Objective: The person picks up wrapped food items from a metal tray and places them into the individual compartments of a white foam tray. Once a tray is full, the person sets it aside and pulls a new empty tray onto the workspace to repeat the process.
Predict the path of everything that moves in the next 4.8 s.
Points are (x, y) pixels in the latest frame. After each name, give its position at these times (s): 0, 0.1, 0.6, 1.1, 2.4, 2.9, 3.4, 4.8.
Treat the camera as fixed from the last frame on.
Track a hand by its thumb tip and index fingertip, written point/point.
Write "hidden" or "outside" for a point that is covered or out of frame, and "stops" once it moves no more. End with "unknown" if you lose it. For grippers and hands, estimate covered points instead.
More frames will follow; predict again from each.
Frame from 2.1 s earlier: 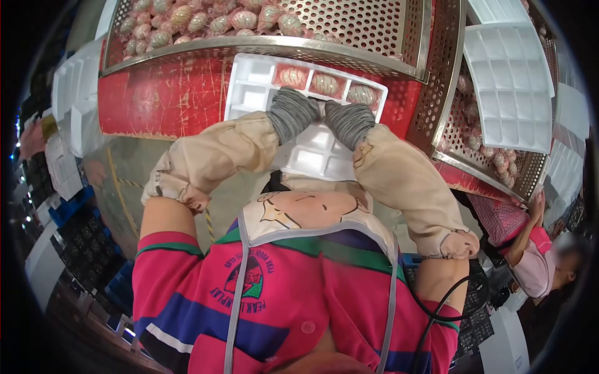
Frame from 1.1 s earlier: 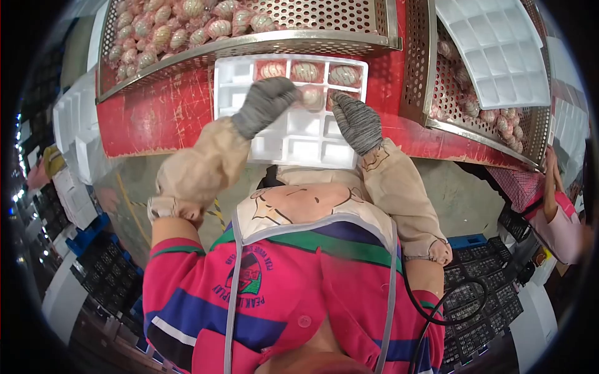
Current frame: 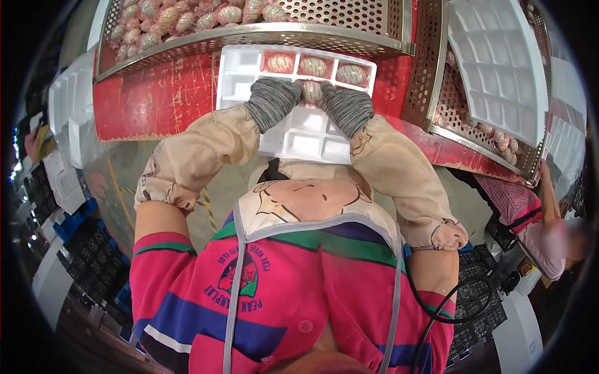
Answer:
plastic-wrapped round fruit: (312, 93) (313, 93) (328, 103) stops
plastic-wrapped round fruit: hidden hidden hidden (270, 8) (244, 62) (253, 80) (249, 76) (249, 76)
left hand: (298, 95)/(294, 90) (295, 93)/(292, 90) outside (274, 24)/(281, 2) (238, 68)/(236, 57) (238, 76)/(236, 73) outside (277, 109)/(274, 98)
right hand: (326, 95)/(328, 90) (321, 98)/(327, 87) (329, 105)/(332, 93) (340, 126)/(337, 115) (249, 57)/(250, 52) (272, 102)/(271, 91) (339, 158)/(339, 144) (301, 106)/(300, 96)

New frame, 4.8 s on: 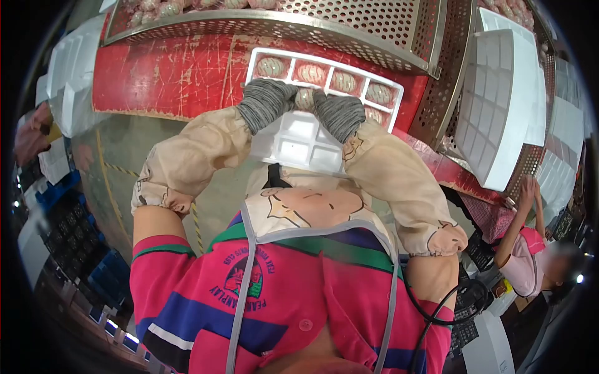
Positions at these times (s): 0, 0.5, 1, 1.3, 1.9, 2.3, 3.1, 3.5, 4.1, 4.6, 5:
plastic-wrapped round fruit: hidden hidden hidden hidden (283, 17) (263, 95) (260, 92) (260, 92) (273, 81) stops
left hand: (296, 105)/(294, 93) (281, 5)/outside outside outside (292, 19)/outside (228, 99)/(230, 84) (258, 101)/(263, 81) (264, 98)/(263, 84) outside outside outside
right hand: (320, 106)/(320, 96) (314, 104)/(319, 98) (315, 103)/(320, 95) (317, 104)/(324, 97) (310, 108)/(319, 102) (301, 110)/(311, 99) (258, 84)/(250, 87) (267, 101)/(266, 98) (386, 150)/(392, 138) (396, 167)/(402, 153) (396, 144)/(400, 129)

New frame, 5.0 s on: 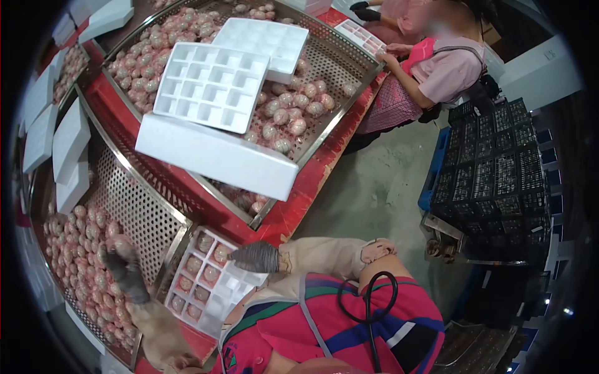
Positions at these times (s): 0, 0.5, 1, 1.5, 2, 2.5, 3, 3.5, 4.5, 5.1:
plastic-wrapped round fruit: (120, 247) (247, 282) (233, 267) (224, 257) (234, 263) (234, 263) (230, 272) stops
left hand: (131, 252)/(112, 243) (254, 291)/(236, 283) (237, 283)/(230, 282) (243, 275)/(232, 270) (239, 275)/(228, 268) (235, 273)/(235, 272) (123, 262)/(118, 258) (126, 274)/(122, 268) (220, 303)/(208, 295) (222, 297)/(215, 293)
right hand: (239, 266)/(230, 257) (257, 284)/(249, 274) (239, 260)/(235, 256) (241, 268)/(230, 256) (239, 257)/(236, 252) (239, 264)/(237, 259) (237, 272)/(234, 260) (231, 273)/(234, 262) (226, 285)/(222, 274) (227, 284)/(223, 276)

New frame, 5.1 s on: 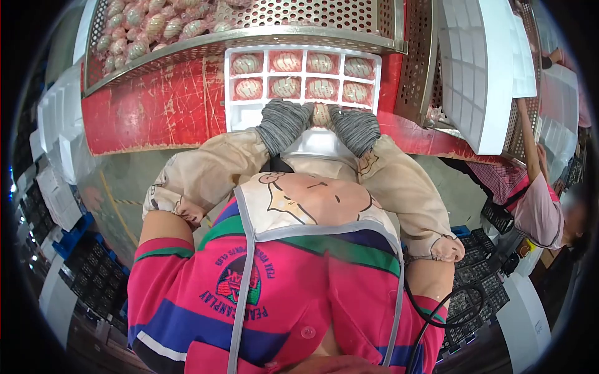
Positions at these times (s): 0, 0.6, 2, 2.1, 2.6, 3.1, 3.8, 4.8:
plastic-wrapped round fruit: hidden hidden hidden hidden hidden (242, 78) (241, 118) (241, 117)
left hand: (310, 124)/(307, 112) (266, 6)/outside (269, 119)/(266, 108) (260, 97)/(256, 86) (222, 20)/(230, 6) (241, 89)/(239, 53) (237, 127)/(233, 110) (237, 120)/(234, 114)
right hand: (335, 122)/(338, 111) (326, 122)/(335, 113) (287, 123)/(297, 109) (286, 121)/(295, 106) (285, 122)/(297, 111) (269, 105)/(275, 88) (258, 124)/(264, 114) (262, 130)/(255, 120)

